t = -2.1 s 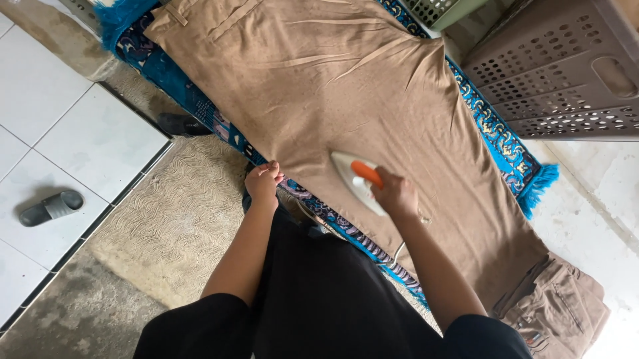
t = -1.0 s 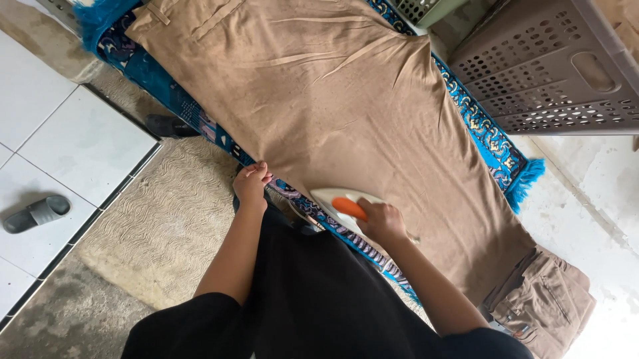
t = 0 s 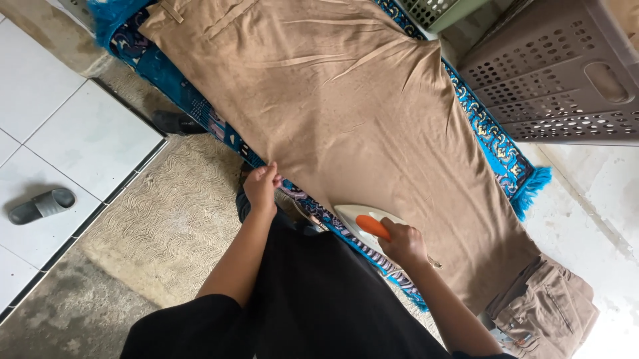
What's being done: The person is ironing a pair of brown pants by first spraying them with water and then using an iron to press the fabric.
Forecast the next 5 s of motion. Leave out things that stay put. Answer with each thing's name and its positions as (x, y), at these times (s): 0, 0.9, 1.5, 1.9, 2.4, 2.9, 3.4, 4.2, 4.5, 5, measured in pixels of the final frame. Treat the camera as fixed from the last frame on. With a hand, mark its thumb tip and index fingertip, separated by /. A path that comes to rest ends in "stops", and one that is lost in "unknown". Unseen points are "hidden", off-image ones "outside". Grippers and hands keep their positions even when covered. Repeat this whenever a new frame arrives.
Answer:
white iron with orange handle: (370, 227) (349, 186) (371, 226) (351, 195) (357, 192) (392, 165) (381, 207) (396, 148) (402, 142) (432, 97)
left hand: (274, 161)/(273, 169) (290, 174)/(284, 175) (289, 173)/(284, 176) (289, 173)/(284, 175) (289, 174)/(284, 176) (290, 173)/(284, 177) (342, 204)/(337, 177) (344, 197)/(347, 171) (342, 168)/(336, 140) (342, 171)/(336, 140)
right hand: (382, 240)/(384, 227) (363, 192)/(367, 182) (383, 238)/(386, 226) (365, 202)/(367, 194) (369, 200)/(371, 187) (402, 172)/(408, 162) (392, 215)/(396, 205) (406, 154)/(409, 142) (414, 146)/(418, 138) (441, 99)/(451, 84)

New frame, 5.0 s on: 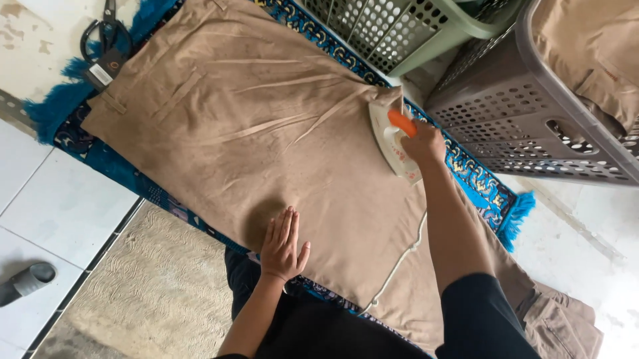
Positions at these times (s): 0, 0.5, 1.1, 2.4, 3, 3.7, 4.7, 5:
white iron with orange handle: (394, 139) (395, 144) (378, 180) (380, 183) (381, 176) (380, 178) (373, 182) (382, 150)
right hand: (403, 141)/(411, 123) (405, 144)/(412, 132) (389, 186)/(394, 175) (388, 187)/(395, 179) (390, 180)/(397, 171) (380, 171)/(397, 171) (378, 168)/(383, 179) (387, 132)/(394, 142)

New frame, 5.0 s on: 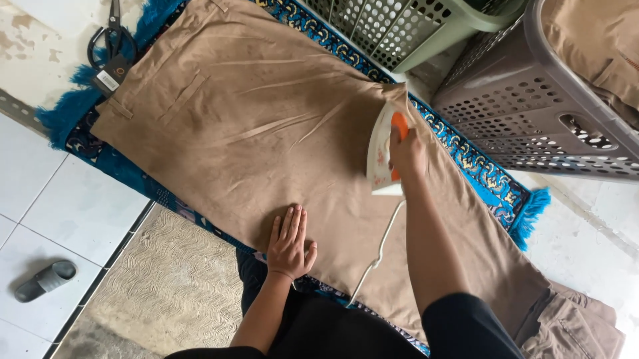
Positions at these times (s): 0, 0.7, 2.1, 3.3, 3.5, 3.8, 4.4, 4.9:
white iron with orange handle: (388, 149) (390, 170) (370, 264) (392, 277) (426, 231) (445, 209) (390, 275) (441, 199)
left hand: (314, 243)/(305, 210) (314, 246)/(305, 213) (311, 247)/(298, 218) (309, 247)/(294, 217) (310, 247)/(296, 217) (309, 247)/(296, 217) (328, 261)/(328, 232) (330, 264)/(331, 233)
right hand: (394, 130)/(401, 140) (393, 166)/(404, 162) (383, 281)/(381, 265) (403, 294)/(404, 281) (435, 238)/(442, 218) (450, 213)/(457, 196) (402, 289)/(403, 276) (449, 203)/(454, 186)

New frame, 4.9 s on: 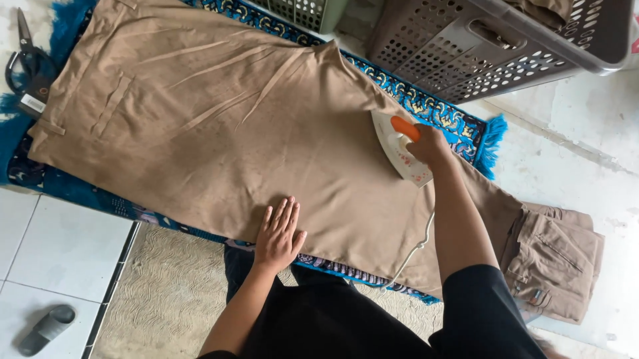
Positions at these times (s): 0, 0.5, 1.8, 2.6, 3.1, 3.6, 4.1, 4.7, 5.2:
white iron with orange handle: (401, 146) (371, 243) (343, 236) (353, 229) (354, 174) (333, 194) (317, 197) (318, 170) (327, 126)
left hand: (305, 233)/(298, 203) (305, 235)/(296, 204) (280, 225)/(266, 201) (294, 224)/(278, 200) (297, 229)/(280, 202) (301, 233)/(280, 202) (282, 227)/(262, 204) stops
right hand: (409, 147)/(411, 130) (384, 257)/(382, 243) (359, 248)/(354, 235) (366, 238)/(365, 228) (359, 175)/(359, 160) (347, 196)/(343, 187) (329, 203)/(328, 189) (327, 174)/(328, 157) (331, 123)/(333, 110)

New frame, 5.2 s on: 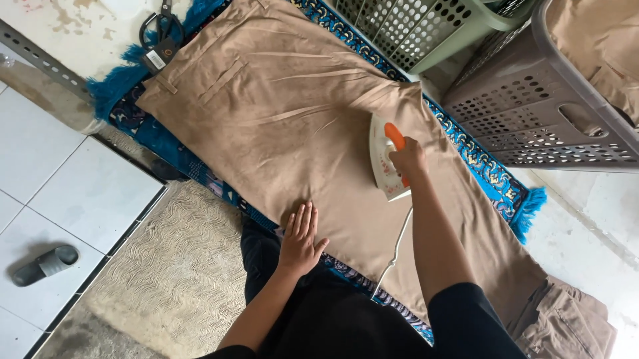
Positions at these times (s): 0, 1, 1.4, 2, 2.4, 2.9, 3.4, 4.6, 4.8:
white iron with orange handle: (389, 158) (391, 282) (404, 276) (347, 251) (416, 282) (422, 293) (410, 287) (430, 289) (467, 329)
left hand: (329, 240)/(315, 209) (346, 257)/(349, 227) (343, 254)/(345, 222) (303, 238)/(303, 216) (306, 227)/(301, 205) (333, 254)/(351, 233) (342, 244)/(352, 224) (353, 247)/(365, 221) (352, 244)/(367, 222)
right hand: (396, 157)/(399, 146) (402, 297)/(402, 281) (417, 292)/(413, 275) (361, 264)/(355, 250) (421, 294)/(426, 280) (426, 299)/(436, 292) (409, 297)/(416, 288) (434, 295)/(444, 296) (476, 333)/(482, 334)

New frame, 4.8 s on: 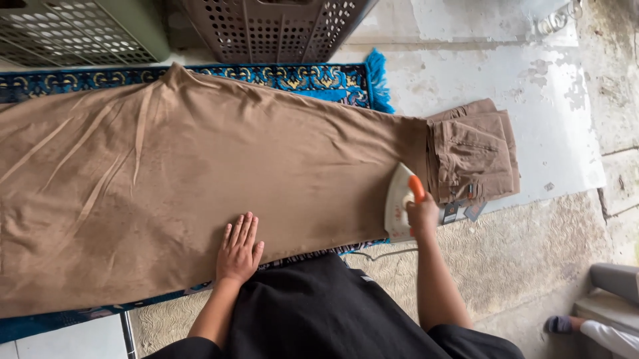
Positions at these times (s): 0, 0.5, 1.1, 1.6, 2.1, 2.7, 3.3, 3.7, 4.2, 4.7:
white iron with orange handle: (404, 204) (326, 221) (332, 180) (305, 125) (259, 129) (359, 142) (272, 118) (385, 144) (353, 218) (339, 170)
left hand: (262, 243)/(256, 217) (261, 236)/(248, 210) (262, 237)/(244, 208) (263, 238)/(243, 209) (263, 237)/(243, 208) (263, 237)/(245, 208) (262, 235)/(245, 207) (266, 238)/(251, 208) (253, 247)/(238, 221) (251, 246)/(236, 220)
right hand: (410, 202)/(418, 196) (337, 231)/(332, 215) (347, 191)/(337, 175) (315, 122)/(310, 113) (269, 128)/(262, 122) (371, 142)/(367, 133) (286, 118)/(278, 113) (390, 147)/(391, 133) (372, 218)/(366, 219) (353, 178)/(342, 165)

